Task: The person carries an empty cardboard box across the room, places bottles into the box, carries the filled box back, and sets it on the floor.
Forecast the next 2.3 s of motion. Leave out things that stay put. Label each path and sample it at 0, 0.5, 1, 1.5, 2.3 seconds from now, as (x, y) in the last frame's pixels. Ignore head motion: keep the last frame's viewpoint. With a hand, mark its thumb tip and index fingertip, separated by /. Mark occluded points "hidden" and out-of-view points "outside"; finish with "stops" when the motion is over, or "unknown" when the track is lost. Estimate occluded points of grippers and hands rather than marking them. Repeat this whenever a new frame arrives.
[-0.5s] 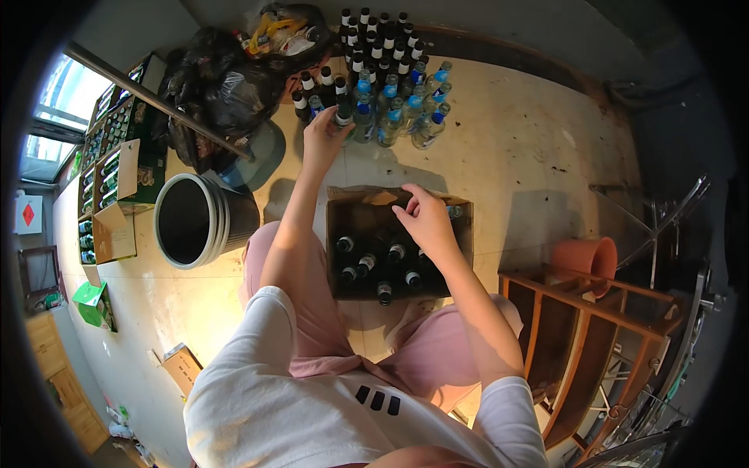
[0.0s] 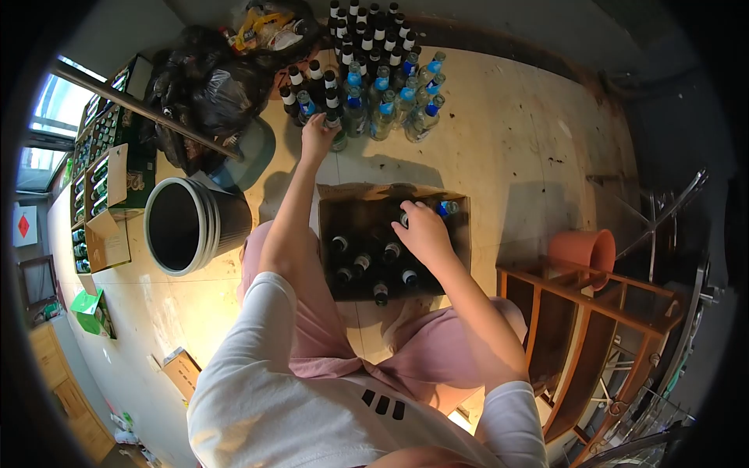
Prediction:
green glass bottle with white neck label: (404, 220) (404, 220) (404, 221) (374, 190) (309, 150)
left hand: (337, 125)/(327, 117) (334, 133)/(322, 113) (390, 223)/(391, 198) (385, 199)/(373, 177) (314, 141)/(301, 141)
right hand: (399, 224)/(406, 207) (389, 265)/(395, 236) (407, 228)/(409, 207) (390, 210)/(407, 171) (387, 285)/(383, 247)

